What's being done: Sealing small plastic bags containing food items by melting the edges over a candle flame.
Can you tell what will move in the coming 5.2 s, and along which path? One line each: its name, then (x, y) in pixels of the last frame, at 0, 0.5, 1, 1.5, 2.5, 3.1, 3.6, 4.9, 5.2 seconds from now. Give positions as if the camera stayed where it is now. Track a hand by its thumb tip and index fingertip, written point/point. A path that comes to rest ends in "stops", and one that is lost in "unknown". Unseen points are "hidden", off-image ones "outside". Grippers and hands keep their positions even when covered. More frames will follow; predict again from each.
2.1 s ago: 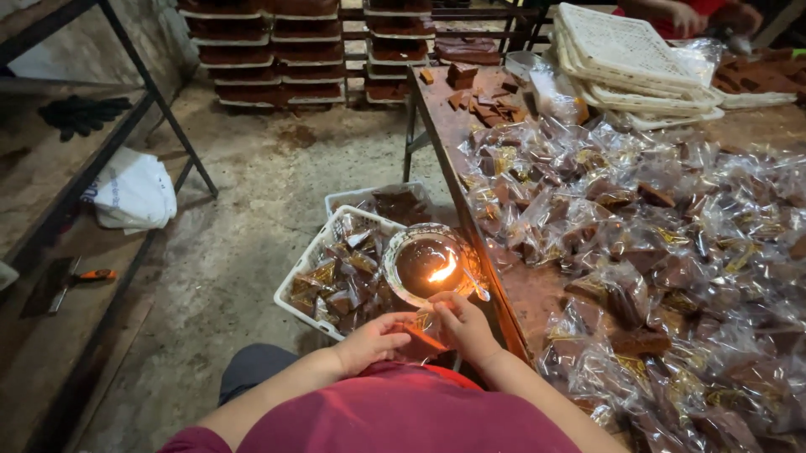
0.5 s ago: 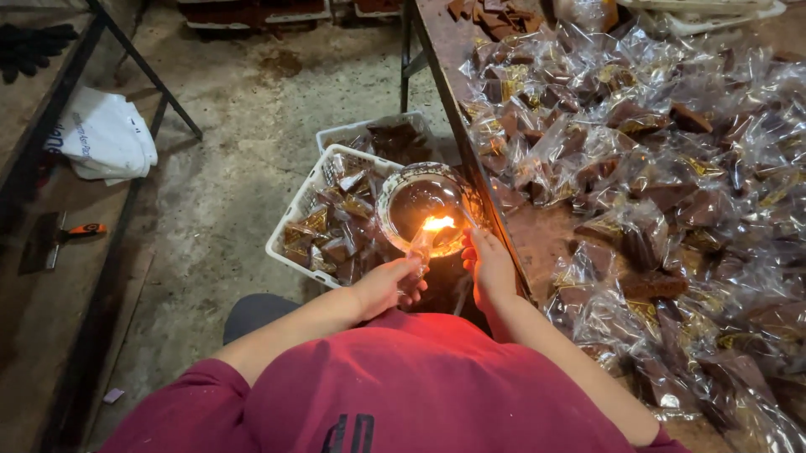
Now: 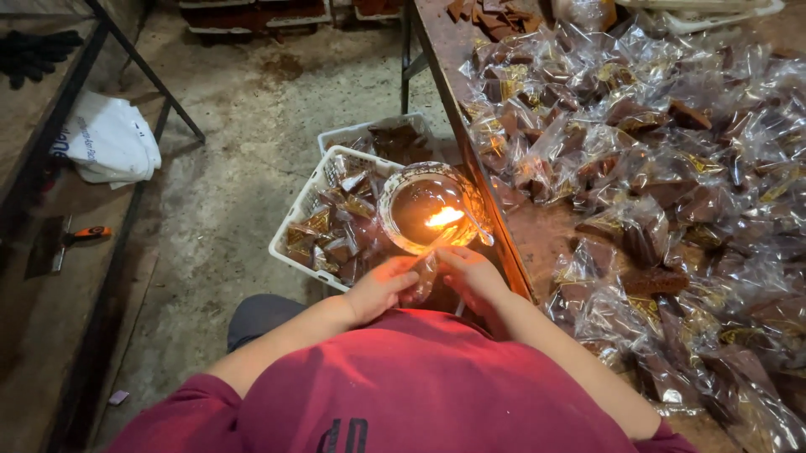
clear bag of brown sweet: (422, 272) (400, 292) hidden hidden hidden hidden hidden hidden hidden
clear bag of brown sweet: (588, 264) (588, 264) (586, 245) (398, 290) (398, 294) (411, 279) (414, 260) hidden hidden
left hand: (429, 275)/(430, 264) (408, 273)/(406, 273) (384, 271)/(386, 265) (416, 300)/(413, 287) (406, 282)/(396, 256) (418, 298)/(414, 277) (421, 249)/(428, 264) (370, 267)/(371, 260) (353, 303)/(347, 308)
right hand: (430, 248)/(430, 250) (437, 256)/(445, 264) (569, 248)/(584, 233) (416, 294)/(417, 290) (415, 272)/(416, 275) (434, 245)/(433, 241) (469, 231)/(465, 228) (417, 274)/(422, 282) (423, 279)/(424, 281)

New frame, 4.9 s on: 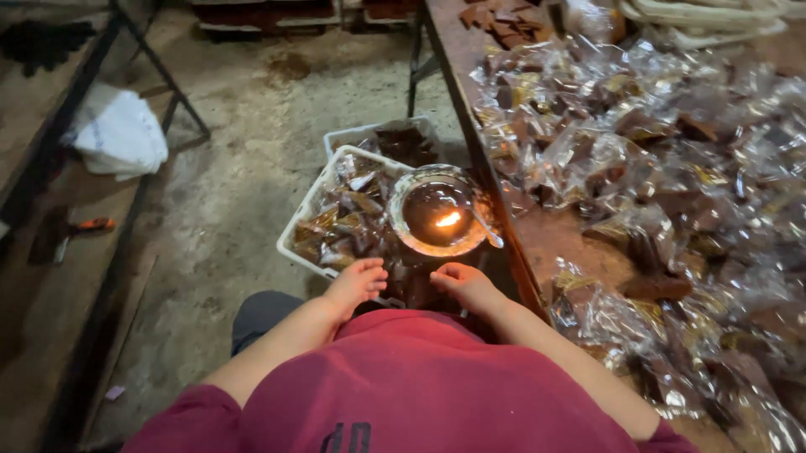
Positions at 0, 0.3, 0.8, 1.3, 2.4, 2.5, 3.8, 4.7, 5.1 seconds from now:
unwrapped brown sweet piece: (655, 287) (655, 287) (655, 287) (655, 287) (632, 231) outside outside stops
clear bag of brown sweet: hidden hidden hidden hidden hidden hidden (687, 260) outside (475, 241)
left hand: (380, 267)/(380, 261) (361, 304)/(354, 309) (337, 315)/(328, 336) (336, 313)/(326, 331) (329, 310)/(317, 327) (328, 308)/(316, 324) (326, 310)/(314, 328) (327, 299)/(315, 314) (402, 233)/(428, 244)
right hand: (429, 275)/(433, 284) (434, 281)/(435, 284) (432, 285)/(431, 286) (583, 227)/(599, 211) (635, 217)/(621, 211) outside (657, 245)/(677, 260) (795, 263)/outside (481, 238)/(485, 223)

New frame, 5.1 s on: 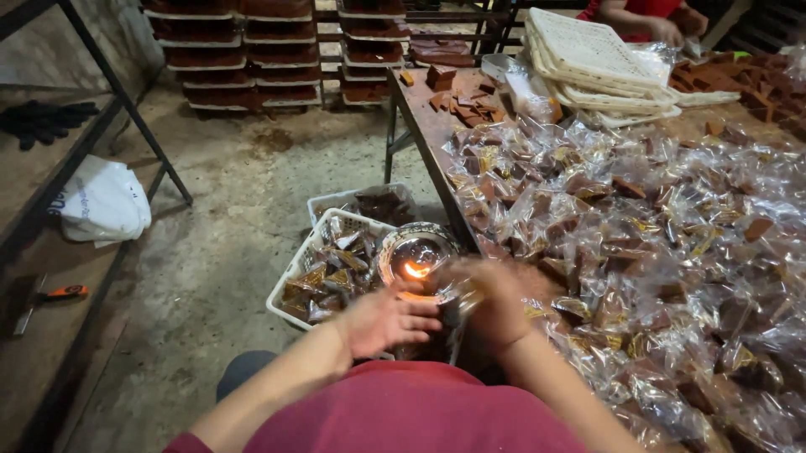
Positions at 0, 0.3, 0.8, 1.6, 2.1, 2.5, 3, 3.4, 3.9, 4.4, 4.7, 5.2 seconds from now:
clear bag of brown sweet: (461, 289) (413, 311) (415, 330) (427, 318) (422, 299) (412, 317) hidden hidden hidden hidden hidden hidden
clear bag of brown sweet: (539, 315) (539, 315) (539, 315) (539, 315) (539, 315) (539, 315) (536, 317) (517, 270) (415, 321) (408, 315) (407, 313) (401, 312)
left hand: (400, 283)/(423, 291) (407, 314)/(394, 299) (410, 312)/(404, 318) (441, 341)/(431, 329) (423, 306)/(423, 317) (411, 310)/(391, 284) (368, 309)/(361, 300) (403, 314)/(407, 311) (403, 325)/(399, 305) stops
right hand: (466, 287)/(469, 273) (464, 276)/(461, 260) (426, 317)/(431, 315) (452, 284)/(444, 282) (458, 281)/(452, 287) (423, 316)/(422, 321) (516, 314)/(533, 305) (502, 276)/(510, 264) (426, 321)/(428, 324) (425, 316)/(426, 309) (421, 321)/(427, 316) (413, 329)/(419, 321)

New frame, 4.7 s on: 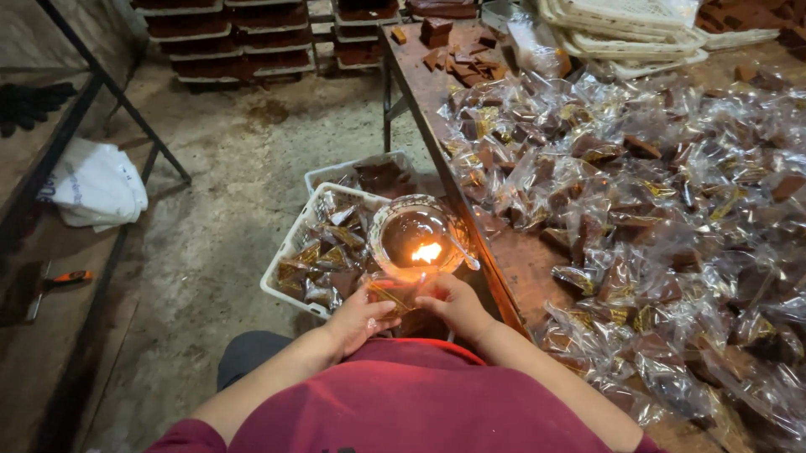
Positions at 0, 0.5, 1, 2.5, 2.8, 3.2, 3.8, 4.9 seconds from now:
clear bag of brown sweet: (393, 297) (387, 297) (386, 318) (409, 313) (417, 311) (419, 309) (410, 275) (414, 317)
left hand: (396, 305)/(388, 279) (397, 305)/(393, 281) (400, 306)/(401, 295) (423, 324)/(422, 313) (439, 333)/(421, 301) (430, 325)/(424, 312) (408, 279)/(415, 296) (408, 333)/(420, 283)
right hand: (414, 301)/(420, 296) (405, 310)/(411, 302) (401, 329)/(390, 310) (401, 306)/(401, 297) (418, 293)/(418, 298) (418, 287)/(412, 290) (464, 260)/(453, 261) (416, 298)/(424, 327)

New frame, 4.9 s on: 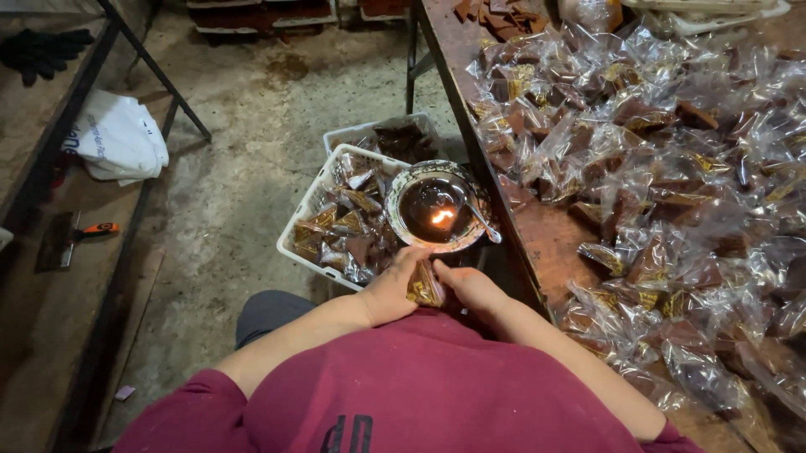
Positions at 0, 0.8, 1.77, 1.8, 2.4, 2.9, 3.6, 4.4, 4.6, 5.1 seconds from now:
clear bag of brown sweet: (602, 258) (602, 258) (401, 272) (402, 274) (421, 281) (421, 287) (425, 253) (414, 263) (411, 285) (355, 258)
left hand: (417, 300)/(432, 251) (406, 294)/(411, 278) (408, 286)/(410, 268) (409, 286)/(410, 267) (415, 285)/(417, 270) (422, 289)/(421, 266) (431, 277)/(427, 270) (411, 263)/(403, 240) (415, 271)/(419, 259) (349, 265)/(345, 258)
right hand: (428, 265)/(434, 295) (529, 217)/(532, 204) (425, 282)/(426, 264) (425, 283)/(423, 274) (445, 252)/(436, 241) (420, 275)/(418, 278) (495, 226)/(483, 222) (416, 264)/(416, 270) (423, 268)/(434, 286) (436, 267)/(442, 281)

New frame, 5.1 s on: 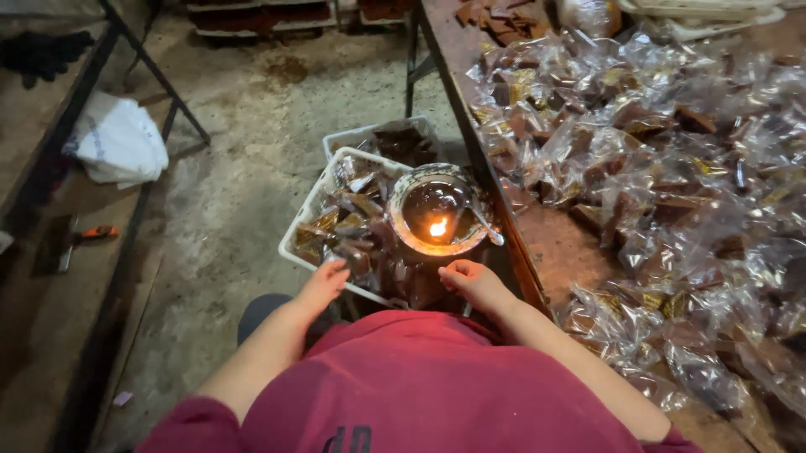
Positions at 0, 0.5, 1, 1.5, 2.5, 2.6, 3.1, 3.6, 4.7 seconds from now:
clear bag of brown sweet: hidden hidden hidden (606, 258) (541, 237) (435, 254) (410, 267) (414, 275) (419, 288)
left hand: (351, 270)/(346, 262) (289, 306)/(286, 299) (292, 302)/(290, 297) (287, 302)/(286, 300) (371, 257)/(381, 245) (421, 277)/(419, 235) (402, 271)/(399, 263) (405, 276)/(401, 267) (403, 274)/(397, 278)
right hand: (437, 271)/(444, 285) (499, 252)/(501, 242) (655, 246)/(685, 241) (601, 244)/(631, 240) (535, 197)/(520, 212) (480, 229)/(446, 247) (458, 239)/(458, 246) (447, 249)/(443, 256) (435, 262)/(460, 206)

